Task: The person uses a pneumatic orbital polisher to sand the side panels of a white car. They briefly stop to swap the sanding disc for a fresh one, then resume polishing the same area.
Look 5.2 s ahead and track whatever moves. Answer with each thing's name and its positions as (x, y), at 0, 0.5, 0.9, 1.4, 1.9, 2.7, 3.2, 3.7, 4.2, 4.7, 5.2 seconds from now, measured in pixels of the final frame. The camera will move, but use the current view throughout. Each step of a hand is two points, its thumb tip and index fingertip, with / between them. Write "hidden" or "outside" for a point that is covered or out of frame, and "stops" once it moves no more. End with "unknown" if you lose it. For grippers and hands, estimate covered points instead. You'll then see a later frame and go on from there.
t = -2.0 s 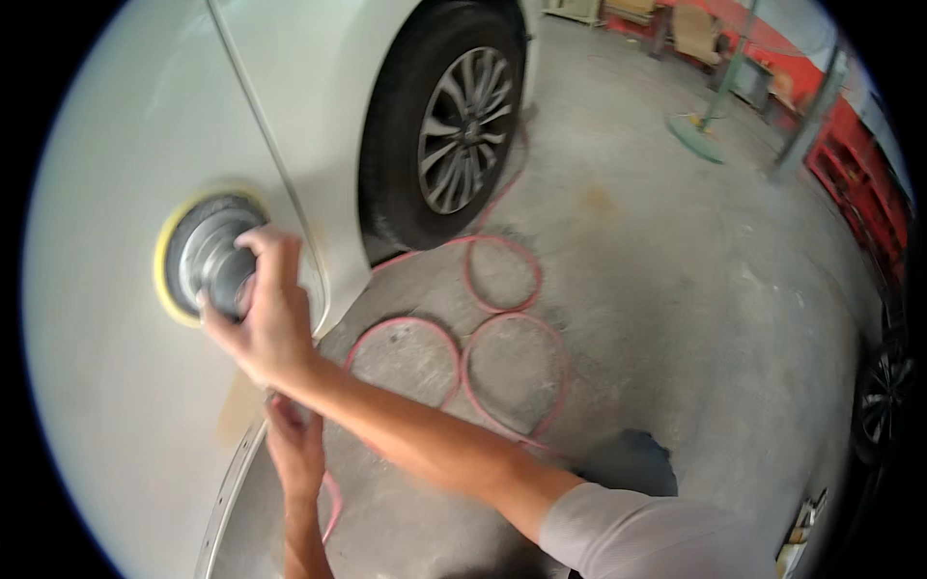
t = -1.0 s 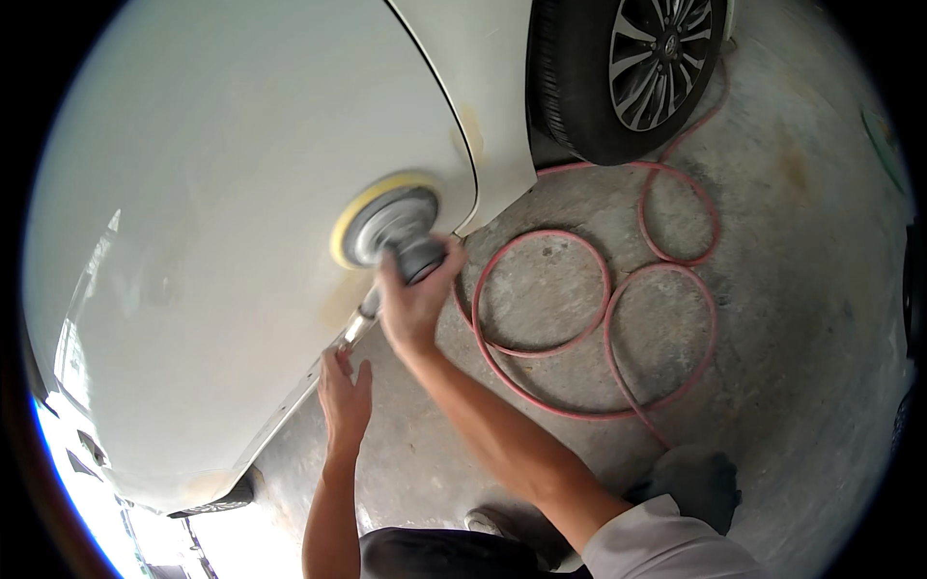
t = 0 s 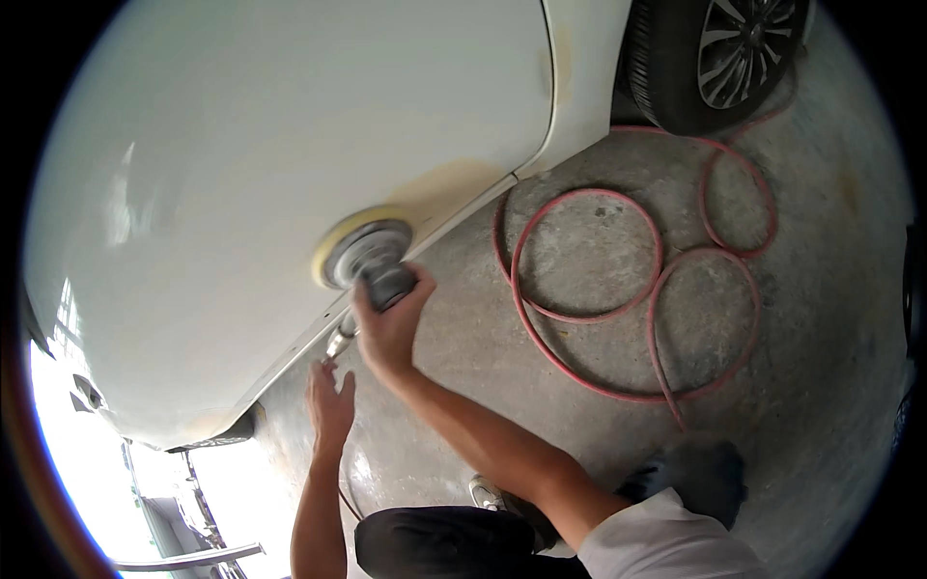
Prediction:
orbital sander with yellow pad: (371, 261) (411, 221) (338, 305) (502, 153) (358, 267) (483, 191) (355, 311) (505, 148) (491, 95) (470, 56) outside
red air hose: (327, 363) (367, 328) (318, 382) (409, 272) (336, 374) (375, 307) (292, 426) (372, 282) (376, 293) (443, 268) (461, 225)
left hand: (350, 377)/(333, 369) (390, 341)/(370, 332) (335, 388)/(320, 386) (427, 297)/(400, 283) (360, 377)/(346, 377) (391, 328)/(372, 305) (303, 422)/(289, 410) (395, 315)/(371, 276) (408, 317)/(379, 280) (481, 292)/(450, 266) (506, 263)/(468, 240)
right hand: (361, 281)/(409, 262) (403, 243)/(462, 221) (325, 326)/(363, 306) (494, 159)/(547, 162) (346, 293)/(391, 265) (495, 188)/(513, 188) (361, 312)/(378, 309) (512, 151)/(535, 162) (479, 106)/(540, 106) (448, 100)/(528, 52) (423, 39)/outside

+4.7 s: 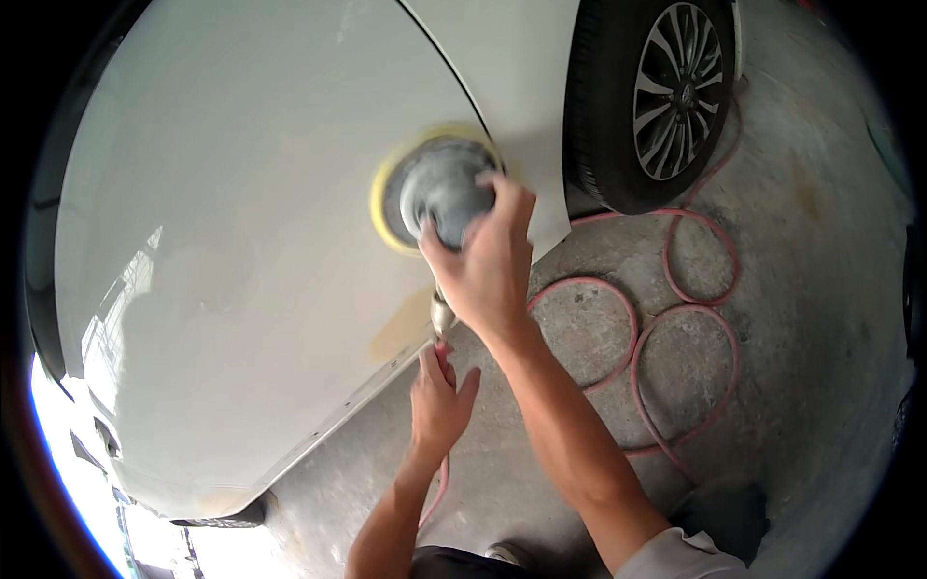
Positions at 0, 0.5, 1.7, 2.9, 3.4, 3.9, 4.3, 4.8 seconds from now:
orbital sander with yellow pad: (445, 194) (425, 135) (338, 214) (208, 285) (259, 260) (198, 278) (359, 163) (363, 94)
red air hose: (442, 356) (453, 321) (466, 343) (434, 372) (445, 360) (449, 452) (504, 320) (493, 287)
left hand: (475, 374)/(448, 354) (491, 347)/(460, 332) (499, 356)/(469, 351) (440, 364)/(421, 335) (468, 363)/(453, 348) (467, 362)/(441, 329) (535, 336)/(507, 324) (536, 317)/(504, 303)
right hand: (433, 228)/(484, 185) (412, 189)/(460, 131) (343, 258)/(360, 196) (247, 327)/(209, 286) (280, 295)/(258, 245) (237, 327)/(194, 286) (356, 192)/(369, 122) (373, 160)/(399, 88)

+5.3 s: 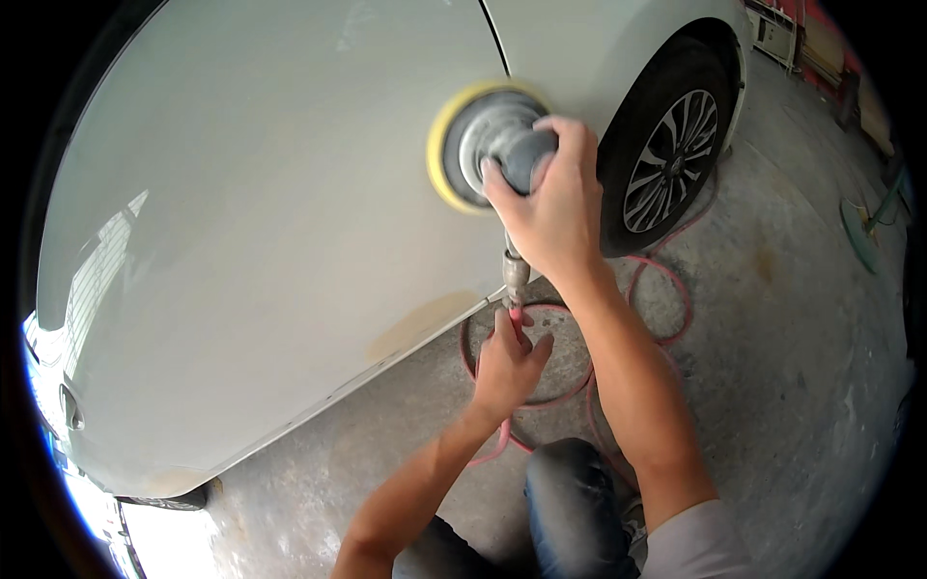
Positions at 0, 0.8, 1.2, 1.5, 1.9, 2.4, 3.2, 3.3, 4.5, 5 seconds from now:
orbital sander with yellow pad: (501, 146) (438, 108) (335, 155) (330, 133) (314, 116) (231, 158) (252, 257) (260, 264) (399, 145) (458, 131)
red air hose: (517, 318) (501, 307) (487, 317) (478, 308) (497, 322) (481, 344) (491, 370) (494, 376) (533, 350) (548, 344)
left hand: (548, 340)/(523, 326) (528, 327)/(503, 314) (523, 339)/(497, 326) (515, 322)/(487, 307) (527, 364)/(510, 351) (517, 405)/(502, 393) (519, 412)/(503, 398) (520, 414)/(504, 400) (552, 411)/(537, 394) (566, 404)/(548, 388)
right hand: (489, 176)/(541, 135) (414, 131)/(471, 68) (345, 207)/(366, 134) (335, 175)/(357, 100) (329, 160)/(336, 81) (262, 201)/(239, 132) (288, 286)/(245, 242) (292, 293)/(250, 248) (405, 175)/(427, 102) (456, 154)/(488, 92)

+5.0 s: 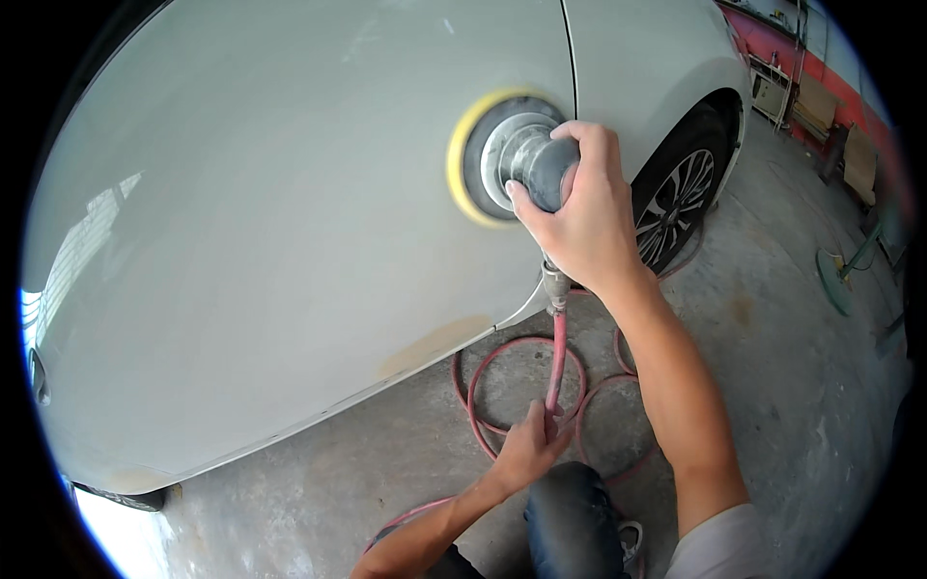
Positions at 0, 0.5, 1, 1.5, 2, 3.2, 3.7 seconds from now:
orbital sander with yellow pad: (523, 161) (490, 135) (433, 152) (325, 187) (542, 143) (356, 177) (569, 139)
red air hose: (556, 372) (538, 365) (528, 369) (510, 402) (545, 367) (510, 380) (536, 357)
left hand: (572, 429)/(554, 414) (561, 427)/(543, 411) (553, 431)/(534, 415) (541, 424)/(520, 409) (564, 432)/(545, 415) (543, 429)/(523, 412) (542, 425)/(526, 409)
right hand: (517, 181)/(556, 131) (486, 164)/(537, 107) (441, 188)/(482, 114) (348, 250)/(347, 183) (532, 171)/(585, 128) (366, 225)/(383, 154) (561, 145)/(614, 118)

